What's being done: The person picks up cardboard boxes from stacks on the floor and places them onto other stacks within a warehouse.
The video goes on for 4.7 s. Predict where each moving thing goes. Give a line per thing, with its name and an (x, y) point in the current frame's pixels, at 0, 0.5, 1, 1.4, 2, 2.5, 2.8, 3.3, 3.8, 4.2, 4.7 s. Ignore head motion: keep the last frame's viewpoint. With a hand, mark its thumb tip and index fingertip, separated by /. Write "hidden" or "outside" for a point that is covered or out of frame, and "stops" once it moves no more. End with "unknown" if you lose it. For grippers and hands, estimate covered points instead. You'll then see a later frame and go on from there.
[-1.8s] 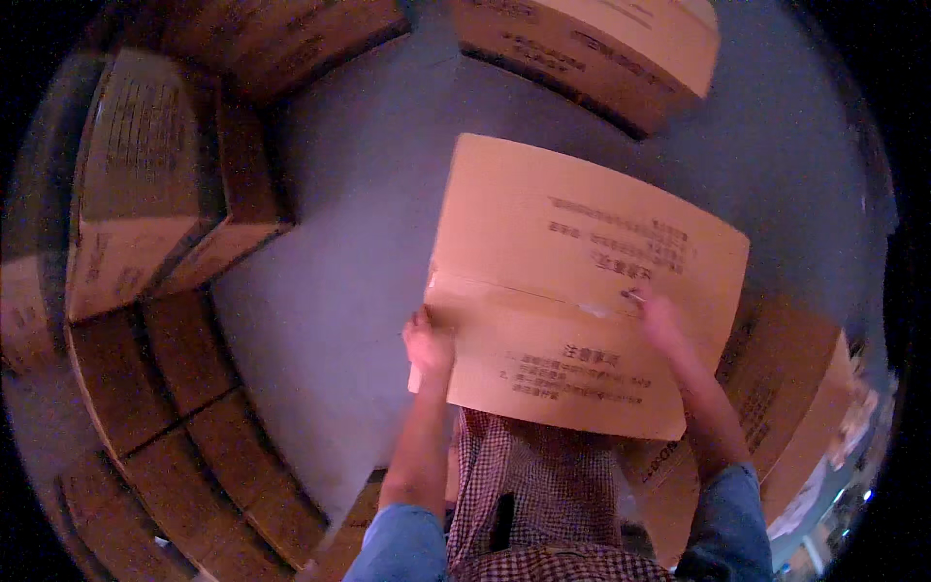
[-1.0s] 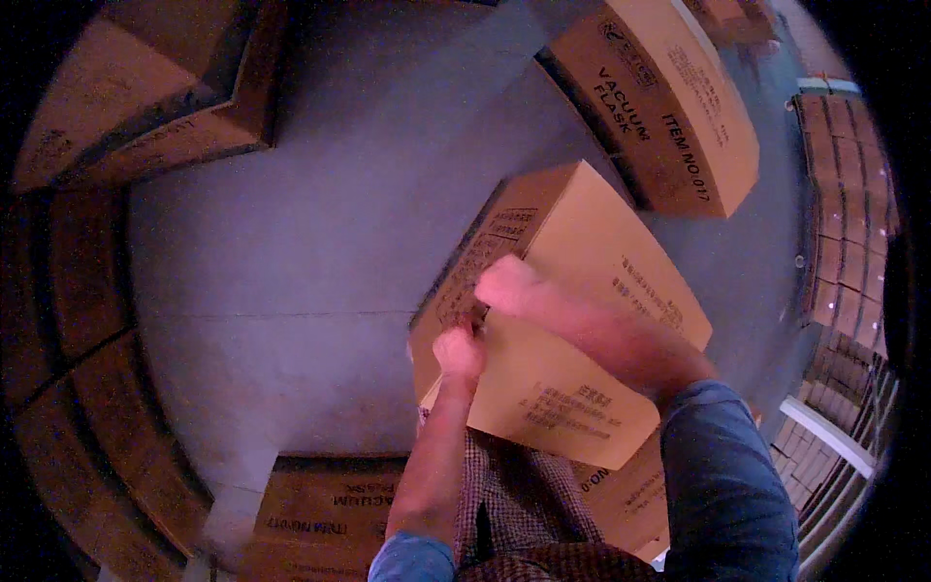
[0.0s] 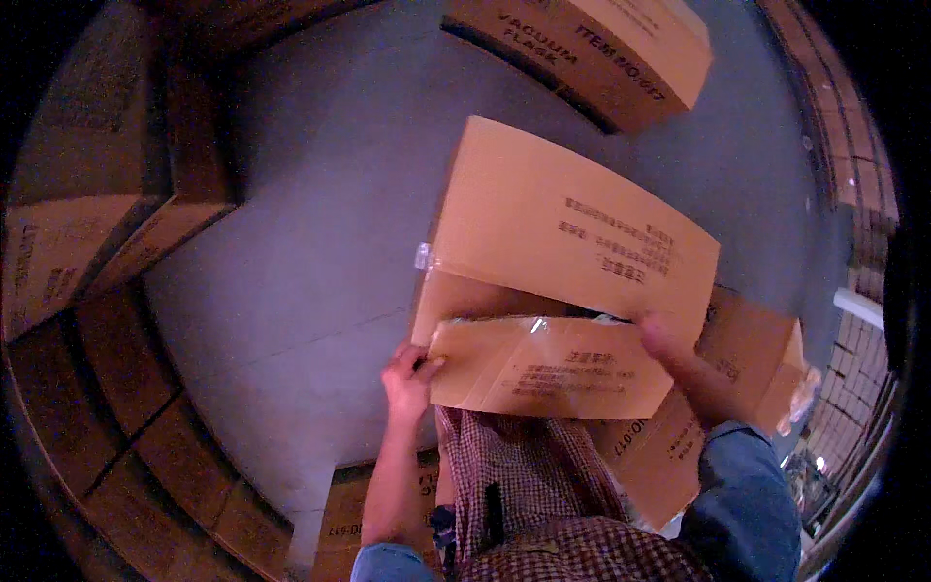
cardboard box of vacuum flasks: (567, 284) (588, 316) (574, 326) (599, 291) (615, 330) (624, 310) (606, 313) (602, 307) (634, 336) (636, 211) (621, 262)
small box cutter: (543, 316) (615, 362) (704, 296) hidden hidden hidden (643, 198) (649, 380) (648, 340) (682, 356) hidden
clear plastic bag: hidden (669, 304) (669, 304) (669, 304) (669, 304) (669, 304) (667, 213) (663, 369) (678, 326) hidden hidden
left hand: (436, 366)/(425, 359) (391, 446)/(396, 429) (386, 474)/(391, 460) (531, 365)/(534, 362) (540, 368)/(533, 369) (487, 400)/(485, 398) (457, 398)/(458, 385) (430, 360)/(436, 345) (458, 392)/(463, 388) (431, 341)/(434, 325) (358, 463)/(343, 439)
right hand: (640, 328)/(638, 321) (610, 367)/(604, 372) (704, 313)/(700, 315) (610, 369)/(609, 366) (671, 389)/(669, 381) (644, 291)/(644, 278) (647, 213)/(641, 208) (642, 387)/(642, 392) (649, 344)/(645, 343) (685, 363)/(679, 356) (577, 314)/(579, 308)

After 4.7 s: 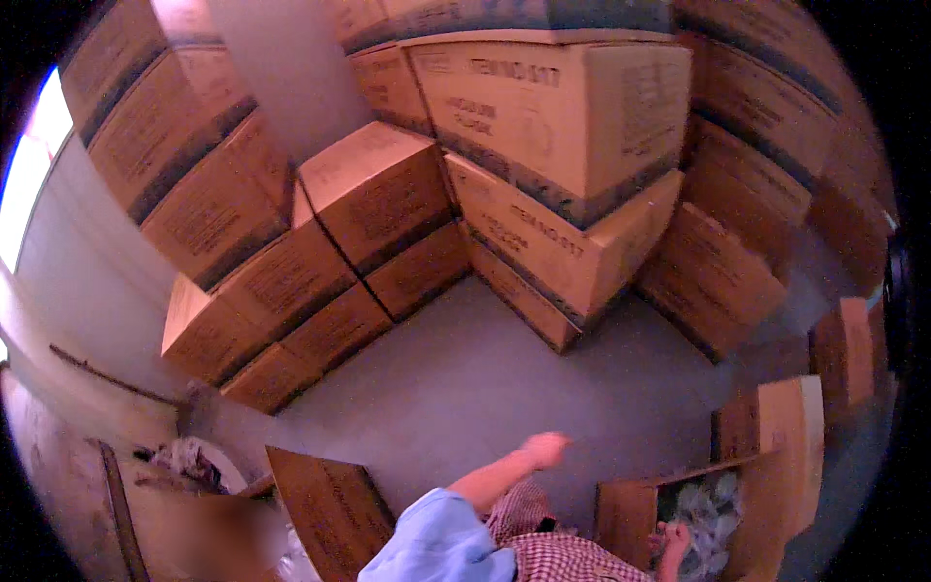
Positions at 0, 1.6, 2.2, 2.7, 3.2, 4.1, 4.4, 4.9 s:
cardboard box of vacuum flasks: (375, 192) (361, 158) (366, 160) (369, 180) (368, 181) (367, 182) (376, 174) (381, 178)
small box cutter: hidden (461, 153) (392, 144) (357, 147) (345, 142) hidden hidden (435, 138)
left hand: (556, 455)/(565, 443) (331, 217)/(325, 220) (316, 215)/(311, 211) (322, 220)/(316, 215) (322, 213)/(317, 210) (323, 197)/(318, 196) (330, 190)/(324, 192) (335, 191)/(331, 193)
right hand: (666, 523)/(667, 524) (458, 157)/(460, 154) (393, 146)/(393, 143) (358, 147)/(360, 145) (344, 142)/(348, 142) (343, 136)/(345, 134) (355, 126)/(356, 123) (428, 138)/(435, 137)

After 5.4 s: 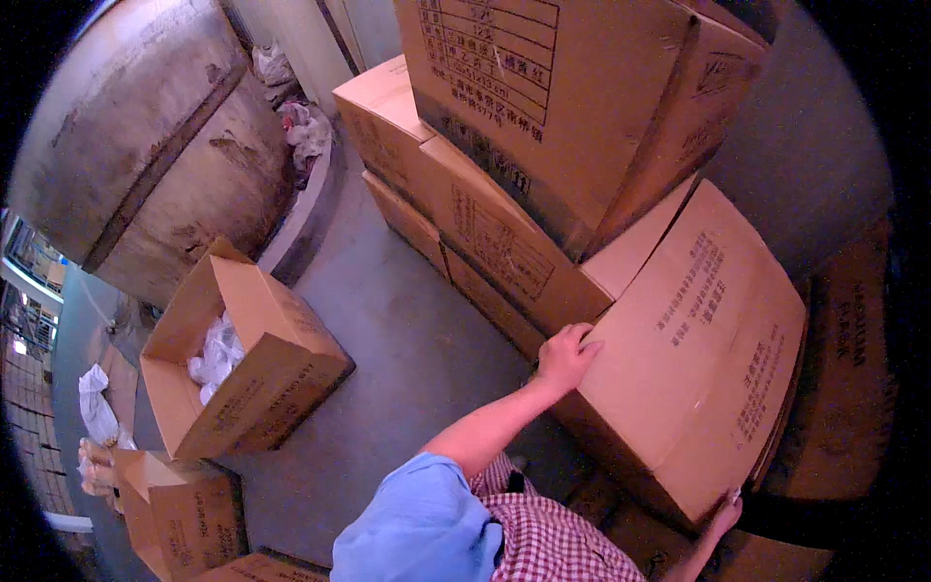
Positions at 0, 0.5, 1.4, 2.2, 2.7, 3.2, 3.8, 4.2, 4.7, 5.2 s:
cardboard box of vacuum flasks: (691, 356) (690, 362) (683, 369) (670, 378) (676, 393) (593, 428) (596, 402) (547, 434) (542, 471) (530, 466)
small box cutter: (735, 495) (724, 495) (711, 502) (718, 505) (685, 540) outside outside outside outside outside
left hand: (599, 345)/(588, 328) (587, 332)/(570, 330) (549, 336)/(539, 334) (532, 317)/(531, 315) (523, 357)/(519, 362) (400, 425)/(398, 427) (385, 424)/(396, 421) (355, 439)/(366, 445) (422, 506)/(420, 491) (421, 565)/(425, 565)
right hand: (732, 489)/(729, 493) (717, 495)/(721, 488) (708, 500)/(717, 493) (708, 505)/(713, 497) (682, 537)/(683, 533) outside outside outside outside outside

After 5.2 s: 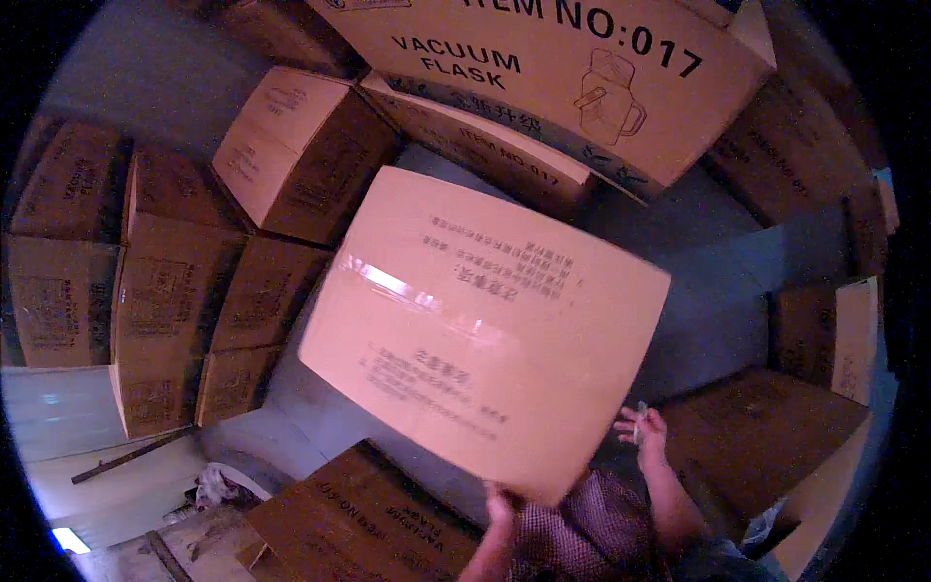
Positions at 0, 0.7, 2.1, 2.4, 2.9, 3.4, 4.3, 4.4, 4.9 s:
cardboard box of vacuum flasks: (480, 327) (516, 314) (343, 318) (340, 313) (403, 319) (406, 380) (447, 358) (426, 355) (388, 354)
small box cutter: (639, 422) (654, 351) (352, 306) (358, 245) (433, 294) (551, 370) (625, 284) hidden hidden
left hand: (495, 478)/(513, 470) (478, 406)/(451, 382) (358, 336)/(357, 334) (357, 333)/(355, 332) (341, 388)/(337, 382) (304, 446)/(316, 446) (431, 423)/(431, 420) (411, 426)/(411, 422) (290, 395)/(297, 373)
right hand: (641, 412)/(640, 408) (650, 357)/(652, 360) (351, 286)/(354, 285) (366, 252)/(369, 246) (576, 364)/(572, 353) (539, 385)/(544, 383) (605, 272)/(593, 277) (552, 285)/(545, 296) (547, 450)/(550, 447)

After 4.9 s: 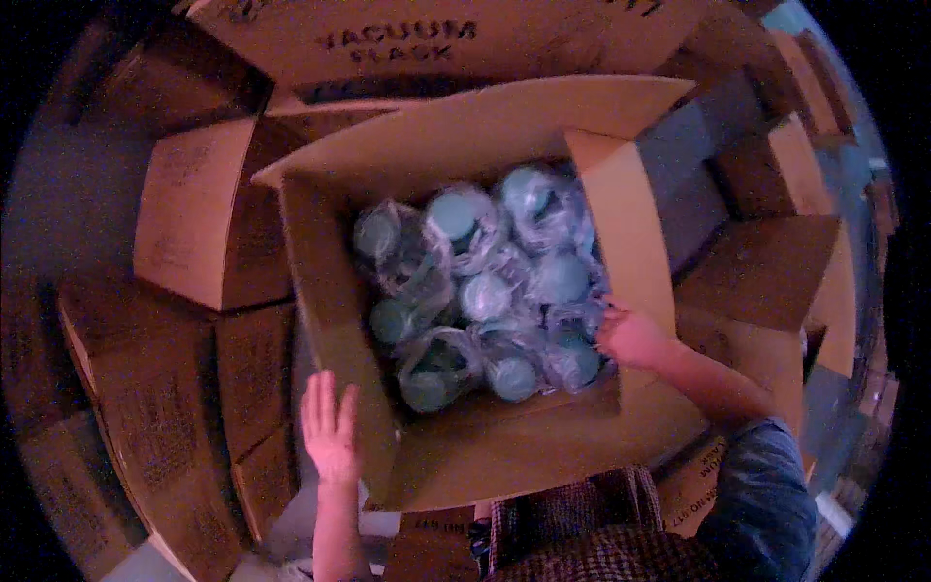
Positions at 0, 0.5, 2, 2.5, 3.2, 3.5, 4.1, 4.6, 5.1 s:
cardboard box of vacuum flasks: (480, 291) (486, 285) (505, 279) (474, 332) (243, 114) stops
cardboard box of vacuum flasks: (211, 211) (211, 211) (211, 211) (211, 211) (211, 211) (211, 211) (211, 211) (117, 213) (101, 220)
small box cutter: hidden hidden hidden hidden (113, 204) (106, 197) (102, 220) (98, 215) (89, 215)
left hand: (342, 424)/(344, 391) (314, 418)/(309, 421) (305, 208)/(305, 197) (184, 240)/(190, 206) (88, 317)/(90, 315) (31, 305)/(27, 297) (33, 300)/(30, 306) (26, 287)/(24, 294) (46, 294)/(42, 290)
right hand: (617, 347)/(618, 344) (714, 338)/(717, 339) (533, 537)/(533, 538) (492, 565)/(512, 556) (111, 210)/(117, 207) (104, 201)/(109, 197) (101, 220)/(101, 218) (96, 216)/(99, 209) (88, 214)/(89, 209)

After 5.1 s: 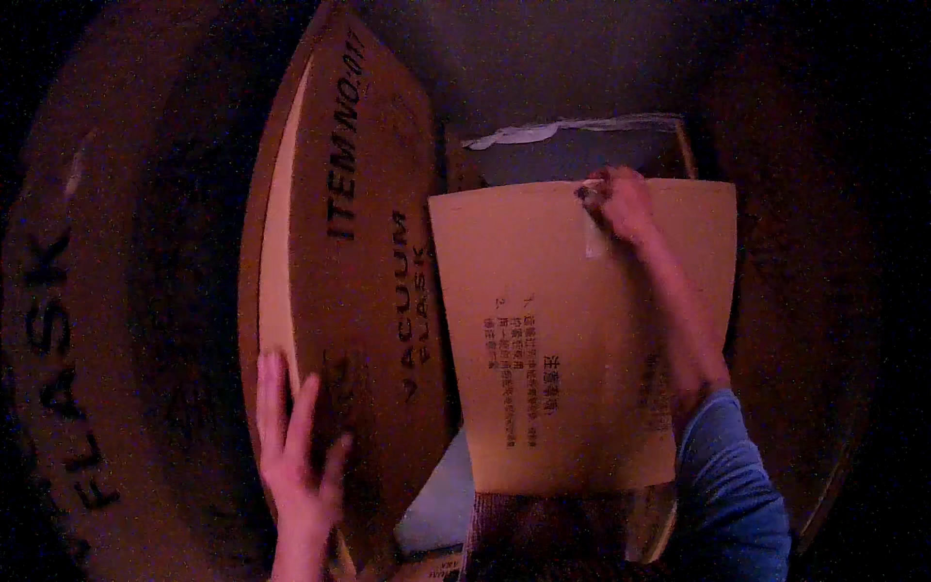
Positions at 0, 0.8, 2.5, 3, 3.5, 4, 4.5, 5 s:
cardboard box of vacuum flasks: (579, 335) (560, 218) (530, 253) (540, 259) (568, 285) (689, 331) stops
small box cutter: (586, 194) (591, 313) (668, 258) (703, 311) (718, 337) (800, 368) (780, 383) (793, 363)
left hand: (334, 438)/(314, 376) (412, 186)/(409, 147) (378, 280)/(378, 293) (385, 300)/(396, 302) (507, 324)/(509, 324) (659, 318)/(656, 323) (656, 339)/(639, 321) (670, 340)/(659, 325)
right hand: (591, 200)/(601, 183) (583, 323)/(599, 325) (668, 264)/(658, 253) (682, 322)/(673, 320) (720, 332)/(715, 331) (801, 364)/(796, 365) (779, 383)/(778, 382) (790, 365)/(789, 366)

